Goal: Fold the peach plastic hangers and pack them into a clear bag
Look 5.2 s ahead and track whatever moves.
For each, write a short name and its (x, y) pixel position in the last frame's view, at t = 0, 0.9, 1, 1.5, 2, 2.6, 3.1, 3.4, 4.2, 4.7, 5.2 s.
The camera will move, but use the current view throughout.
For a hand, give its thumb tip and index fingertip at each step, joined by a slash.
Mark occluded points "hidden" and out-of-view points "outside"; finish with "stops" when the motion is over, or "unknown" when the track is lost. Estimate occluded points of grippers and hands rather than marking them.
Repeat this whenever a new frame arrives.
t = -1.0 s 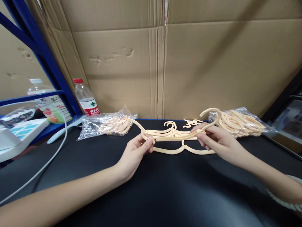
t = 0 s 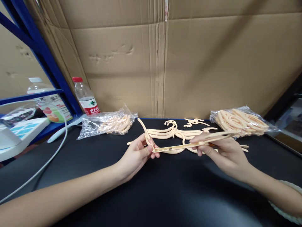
peach plastic hanger: (205, 142) (205, 130) (207, 128) (185, 148) (185, 149) (186, 146) (186, 147) (186, 147) (186, 155) (183, 147) (183, 146)
small peach hanger end piece: (146, 133) (140, 139) (146, 128) (135, 158) (141, 148) (142, 147) (142, 147) (142, 147) (137, 158) (138, 151) (139, 149)
left hand: (159, 146)/(152, 146) (160, 145)/(156, 151) (166, 156)/(162, 163) (173, 199)/(186, 180) (173, 197)/(181, 169) (169, 184)/(175, 155) (168, 181)/(171, 151) (168, 180)/(171, 150) (171, 200)/(175, 162) (172, 184)/(170, 153) (169, 178)/(172, 149)
right hand: (200, 145)/(199, 155) (201, 132)/(201, 130) (202, 129)/(202, 128) (187, 146)/(188, 132) (191, 150)/(183, 137) (194, 150)/(192, 145) (196, 147)/(193, 150) (193, 150)/(193, 149) (196, 158)/(199, 162) (192, 151)/(191, 153) (191, 146)/(189, 144)

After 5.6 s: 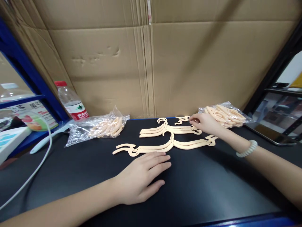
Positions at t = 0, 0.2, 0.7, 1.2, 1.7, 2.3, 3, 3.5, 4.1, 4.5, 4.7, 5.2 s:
peach plastic hanger: (166, 131) (166, 131) (166, 131) (166, 131) (166, 131) (166, 131) (168, 118) (175, 121) (185, 123) (187, 123) (187, 123) (186, 125)
small peach hanger end piece: (182, 120) (181, 120) (181, 120) (180, 115) (160, 138) (146, 149) (138, 136) (125, 130) (129, 130) (129, 128) (129, 128) (132, 130)
left hand: (162, 182)/(174, 167) (162, 183)/(174, 170) (161, 183)/(173, 172) (160, 177)/(173, 164) (156, 149)/(158, 160) (158, 152)/(159, 148) (151, 143)/(149, 147) (142, 134)/(137, 134) (144, 136)/(141, 137) (142, 134)/(140, 135) (142, 135)/(141, 137) (143, 138)/(140, 141)
right hand: (193, 121)/(189, 122) (185, 120)/(183, 120) (184, 118)/(178, 117) (183, 111)/(179, 105) (166, 136)/(163, 128) (161, 146)/(165, 149) (179, 126)/(180, 128) (186, 132)/(178, 122) (184, 128)/(187, 133) (186, 127)/(186, 131) (187, 128)/(188, 134) (186, 129)/(187, 134)

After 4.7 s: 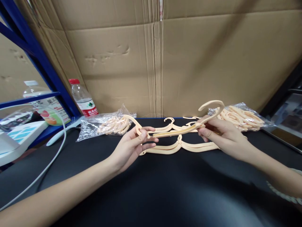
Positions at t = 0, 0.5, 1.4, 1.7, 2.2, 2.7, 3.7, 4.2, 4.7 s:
peach plastic hanger: (201, 124) (199, 125) (196, 132) (195, 132) (199, 120) (182, 145) (182, 143) stops
small peach hanger end piece: (138, 126) (141, 128) (140, 128) (136, 130) (138, 137) (133, 159) (137, 147) stops
left hand: (151, 133)/(150, 136) (152, 137)/(149, 139) (153, 138)/(145, 140) (152, 137)/(143, 139) (155, 138)/(151, 142) (171, 195)/(183, 187) (173, 195)/(180, 169) (171, 186)/(179, 169) (170, 186)/(178, 172)
right hand: (199, 128)/(199, 135) (198, 130)/(199, 136) (197, 136)/(196, 142) (197, 139)/(198, 147) (199, 126)/(199, 126) (185, 145)/(184, 149) (186, 144)/(184, 145) (191, 137)/(187, 138) (206, 126)/(199, 127)

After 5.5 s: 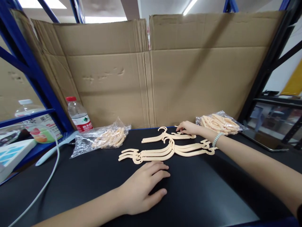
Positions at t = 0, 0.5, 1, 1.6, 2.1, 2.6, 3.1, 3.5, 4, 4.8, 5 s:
peach plastic hanger: (165, 135) (165, 135) (165, 135) (165, 135) (165, 135) (165, 136) (168, 118) (176, 127) (182, 133) stops
small peach hanger end piece: (179, 131) (178, 128) (178, 123) (163, 142) (145, 152) (137, 145) (134, 137) (132, 133) (137, 135) (140, 137) (141, 137)
left hand: (164, 194)/(171, 179) (164, 193)/(172, 180) (163, 186)/(172, 172) (153, 152)/(149, 150) (155, 154)/(153, 152) (147, 147)/(146, 151) (147, 145)/(143, 147) (143, 141)/(141, 143) (144, 143)/(143, 145) (147, 146)/(144, 149) (146, 146)/(145, 148)
right hand: (182, 131)/(176, 133) (182, 130)/(183, 131) (174, 129)/(175, 125) (159, 145)/(164, 147) (159, 155)/(162, 154) (178, 137)/(176, 138) (180, 128)/(179, 128) (188, 136)/(185, 134) (190, 138)/(187, 137) (189, 140)/(185, 139) (190, 140)/(185, 139)

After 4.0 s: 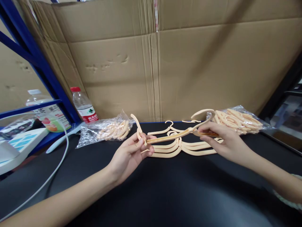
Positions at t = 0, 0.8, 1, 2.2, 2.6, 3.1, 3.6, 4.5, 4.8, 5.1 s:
peach plastic hanger: (193, 129) (192, 130) (191, 131) (189, 135) (184, 135) (181, 133) (186, 123) (179, 149) (180, 149) (183, 150)
small peach hanger end piece: (140, 129) (144, 130) (144, 131) (142, 132) (140, 131) (132, 131) (133, 136) (133, 161) (134, 158) (136, 157)
left hand: (147, 138)/(146, 140) (150, 141)/(148, 145) (149, 141)/(148, 144) (150, 143)/(145, 146) (149, 142)/(143, 145) (145, 139)/(139, 140) (144, 141)/(143, 140) (169, 196)/(176, 175) stops
right hand: (201, 135)/(198, 134) (201, 138)/(196, 136) (202, 137)/(196, 136) (200, 141)/(189, 139) (200, 143)/(189, 140) (200, 146)/(189, 142) (198, 139)/(193, 135) (196, 157)/(194, 163) (200, 155)/(197, 158) (204, 154)/(202, 158)

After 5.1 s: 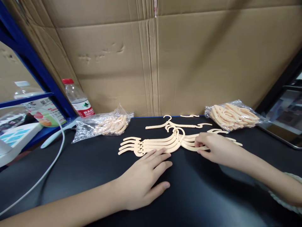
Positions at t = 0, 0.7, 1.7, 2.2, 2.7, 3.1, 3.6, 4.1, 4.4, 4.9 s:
peach plastic hanger: (169, 122) (169, 122) (169, 122) (169, 122) (169, 122) (169, 122) (169, 122) (169, 122) (168, 122) (172, 108)
small peach hanger end piece: (190, 116) (190, 116) (190, 116) (190, 116) (191, 116) (190, 119) (166, 114) (129, 139) (132, 140) (131, 132)
left hand: (167, 186)/(175, 167) (166, 182)/(174, 166) (159, 177)/(166, 183) (157, 174)/(166, 181) (157, 175)/(165, 182) (157, 175)/(165, 182) (160, 151)/(160, 136) (147, 138)/(147, 145) (148, 138)/(146, 145) (148, 138)/(147, 132)
right hand: (201, 148)/(199, 151) (198, 146)/(194, 146) (206, 123)/(204, 127) (207, 118)/(204, 119) (192, 116)/(193, 115) (191, 117)/(193, 118) (173, 118)/(173, 118) (178, 121)/(175, 121) (185, 126)/(183, 128) (191, 118)/(190, 118)

